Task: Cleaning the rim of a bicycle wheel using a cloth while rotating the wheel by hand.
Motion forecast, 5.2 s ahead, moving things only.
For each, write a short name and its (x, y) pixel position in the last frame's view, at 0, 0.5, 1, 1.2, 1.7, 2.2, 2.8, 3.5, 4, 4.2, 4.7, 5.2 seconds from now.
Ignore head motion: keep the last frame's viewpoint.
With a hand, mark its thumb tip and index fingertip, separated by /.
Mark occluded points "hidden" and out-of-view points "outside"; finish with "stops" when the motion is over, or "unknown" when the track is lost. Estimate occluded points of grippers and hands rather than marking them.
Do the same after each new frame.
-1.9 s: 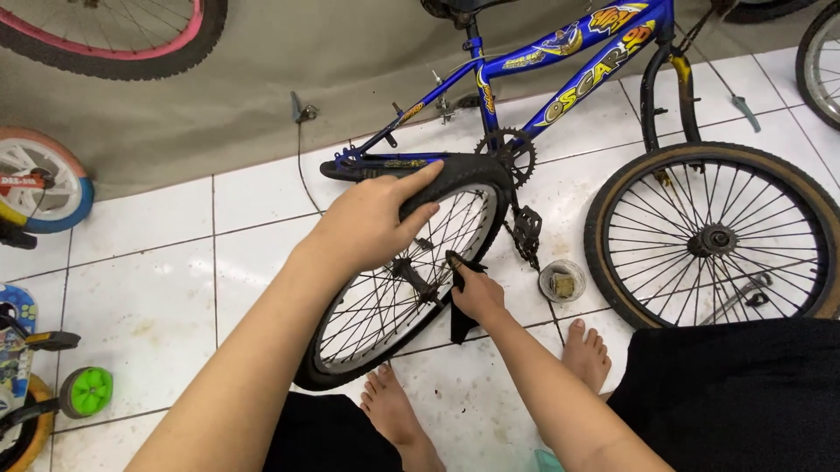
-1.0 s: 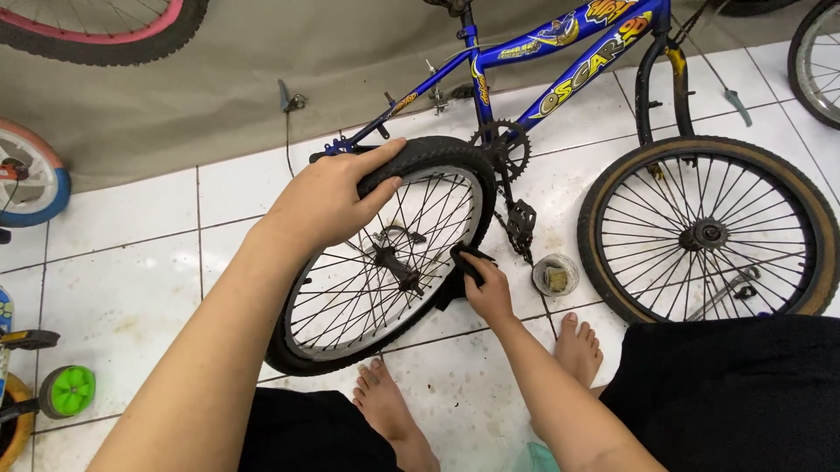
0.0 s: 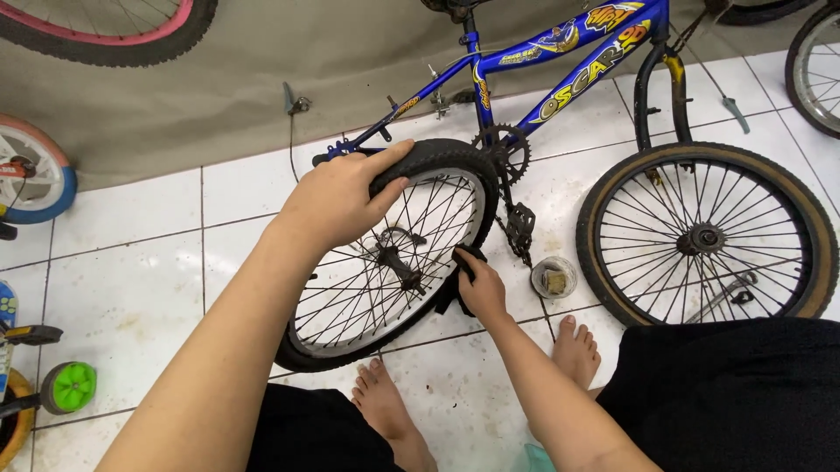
black-tyred bicycle wheel with silver rim: (388, 258) (389, 242) (380, 247) (377, 248) (372, 254) (385, 248) (385, 249) (387, 252) (384, 252) (384, 251) (388, 251) (393, 248)
black cloth: (458, 279) (469, 278) (445, 291) (443, 292) (436, 292) (436, 290) (431, 292) (442, 279) (444, 277) (454, 286) (454, 273) (456, 275)
left hand: (400, 180)/(410, 143) (343, 227)/(336, 158) (390, 237)/(382, 157) (368, 220)/(370, 148) (397, 210)/(389, 149) (413, 194)/(416, 141) (409, 192)/(415, 139) (404, 205)/(408, 146) (404, 198)/(412, 142) (403, 196)/(408, 143) (403, 199)/(410, 146) (405, 196)/(413, 138)
right hand: (464, 272)/(457, 248) (479, 269)/(466, 250) (452, 296)/(442, 280) (450, 289)/(451, 273) (427, 318)/(418, 299) (416, 310)/(416, 296) (429, 321)/(424, 314) (438, 298)/(437, 299) (434, 302)/(440, 304) (447, 319)/(453, 316) (448, 283)/(451, 274) (453, 303)/(447, 287)

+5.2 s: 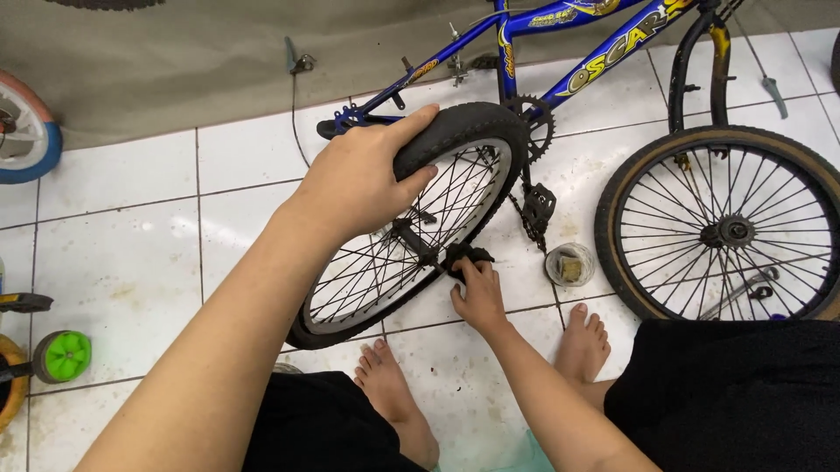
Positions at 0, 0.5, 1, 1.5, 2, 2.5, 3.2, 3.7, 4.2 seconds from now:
black-tyred bicycle wheel with silver rim: (407, 229) (387, 243) (399, 244) (407, 244) stops
black cloth: (465, 260) (450, 287) (445, 272) (443, 278) (447, 282) (456, 274) (452, 263) (452, 269) (458, 261)
left hand: (422, 173)/(434, 110) (412, 183)/(419, 125) (430, 166)/(422, 145) (451, 166)/(433, 143) (449, 160)/(430, 135) (447, 166)/(428, 138) (454, 165)/(432, 138) (450, 162)/(429, 136) (451, 170)/(433, 141)
right hand: (460, 288)/(455, 272) (448, 285)/(451, 279) (437, 287)/(440, 280) (446, 292)/(444, 285) (439, 279)/(448, 282) (455, 264)/(459, 274) (438, 282)/(441, 275) (443, 273)/(445, 268) (449, 264)/(457, 258)

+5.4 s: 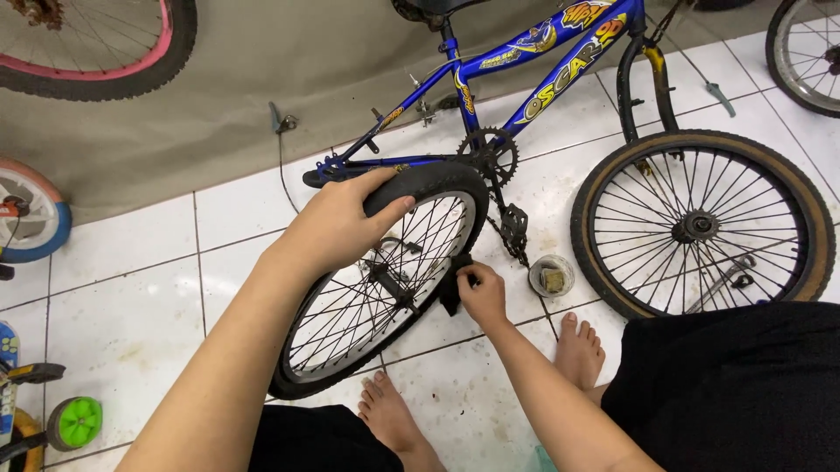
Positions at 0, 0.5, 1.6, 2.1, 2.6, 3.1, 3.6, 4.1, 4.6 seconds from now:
black-tyred bicycle wheel with silver rim: (381, 277) (380, 280) (400, 212) (400, 219) (413, 231) (417, 244) (407, 276) stops
black cloth: (454, 285) (459, 260) (461, 298) (422, 309) (351, 328) (485, 180) (439, 214) (459, 212) (469, 220)
left hand: (404, 196)/(387, 173) (395, 201)/(385, 167) (356, 194)/(341, 153) (344, 172)/(345, 164) (345, 169)/(365, 196) (388, 196)/(380, 202) (381, 239)/(368, 216) (371, 221)/(354, 209) (360, 192)/(353, 215)
right hand: (463, 274)/(459, 275) (464, 264)/(463, 266) (452, 284)/(457, 271) (400, 328)/(394, 315) (354, 309)/(348, 286) (508, 150)/(513, 137) (428, 227)/(432, 193) (460, 218)/(464, 184) (464, 231)/(471, 200)

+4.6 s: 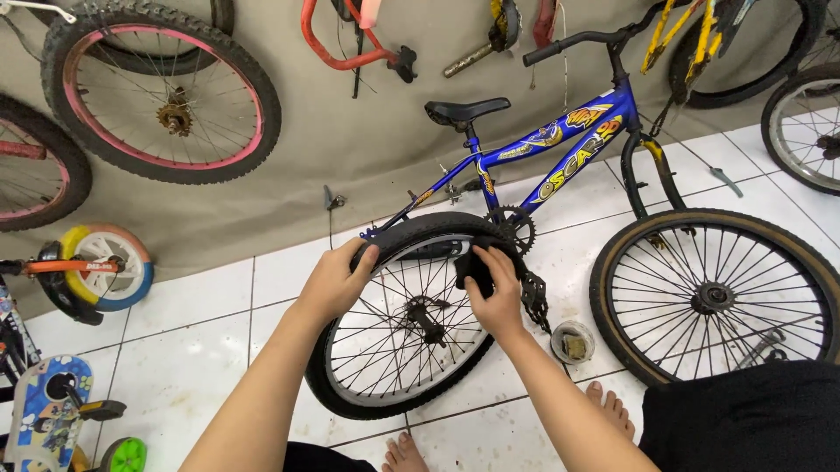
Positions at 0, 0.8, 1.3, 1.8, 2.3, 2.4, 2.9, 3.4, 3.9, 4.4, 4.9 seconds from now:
black cloth: (474, 267) (453, 270) (481, 301) (462, 343) (396, 409) (386, 366) (398, 272) (406, 280) (451, 252) (483, 237) (482, 250)
left hand: (376, 241)/(370, 261) (392, 266)/(374, 256) (385, 261)/(366, 258) (377, 255)/(359, 252) (350, 242)/(369, 237) (351, 242)/(374, 233) (391, 244)/(386, 245) (406, 243)/(391, 248) (420, 270)/(392, 248) (401, 260)/(381, 248) (397, 260)/(379, 250)
right hand: (470, 278)/(476, 250) (457, 287)/(458, 258) (496, 307)/(499, 292) (461, 368)/(462, 356) (396, 400)/(409, 398) (379, 370)/(392, 366) (394, 275)/(405, 264) (387, 288)/(395, 277) (440, 253)/(449, 259) (472, 237)/(480, 245) (475, 254)/(491, 244)

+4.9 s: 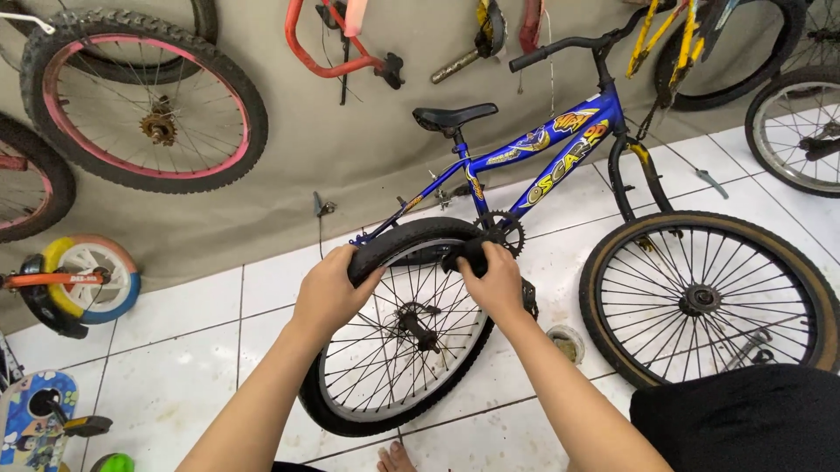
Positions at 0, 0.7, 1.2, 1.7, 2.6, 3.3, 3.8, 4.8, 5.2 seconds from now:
black-tyred bicycle wheel with silver rim: (406, 324) (401, 321) (397, 323) (395, 322) (400, 320) (400, 321) (386, 303) (384, 298) (382, 297)
black cloth: (467, 257) (465, 246) (441, 262) (404, 273) (391, 287) (465, 287) (472, 319) (351, 338) (348, 323)
left hand: (380, 271)/(362, 260) (373, 272)/(360, 252) (361, 255)/(357, 249) (354, 251)/(357, 248) (376, 256)/(363, 256) (371, 269)/(355, 260) (354, 254)/(338, 246) (334, 224)/(356, 233) (341, 233)/(355, 225)
right hand: (461, 261)/(477, 251) (453, 238)/(471, 250) (440, 253)/(455, 225) (400, 299)/(387, 268) (388, 305)/(373, 295) (482, 281)/(477, 252) (476, 321)/(475, 293) (354, 352)/(336, 326) (346, 332)/(332, 300)

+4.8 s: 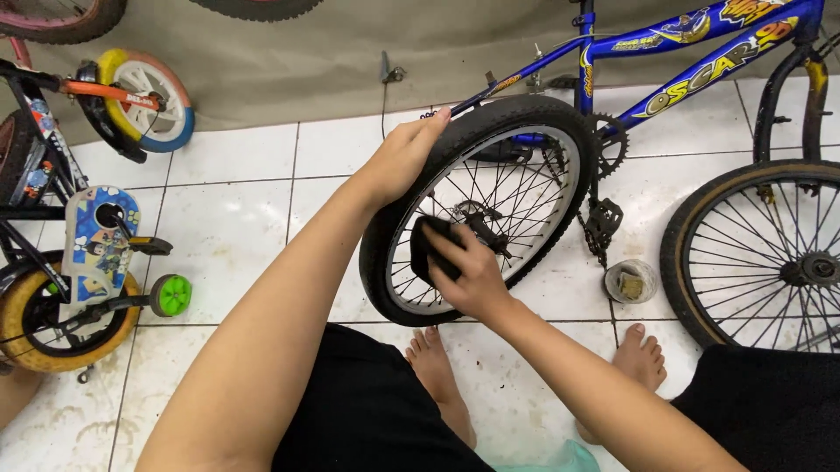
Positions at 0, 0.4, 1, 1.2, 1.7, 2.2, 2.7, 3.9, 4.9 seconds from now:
black-tyred bicycle wheel with silver rim: (476, 212) (475, 210) (474, 209) (473, 209) (474, 211) (480, 208) (493, 214) (500, 215) (506, 217)
black cloth: (432, 248) (434, 231) (422, 300) (443, 307) (503, 298) (485, 289) (487, 294) (483, 310) (485, 307)
left hand: (444, 112)/(458, 132) (448, 125)/(460, 121) (437, 120)/(444, 122) (440, 120)/(448, 124) (443, 124)/(448, 122) (450, 125)/(447, 118) (482, 140)/(474, 125) (504, 147)/(492, 120) (515, 163)/(502, 128)
right hand: (430, 263)/(418, 231) (429, 241)/(421, 202) (424, 330)/(419, 323) (447, 331)/(445, 328) (506, 301)/(502, 285) (485, 302)/(477, 283) (490, 306)/(477, 282) (490, 304)/(479, 282) (488, 292)/(488, 271)

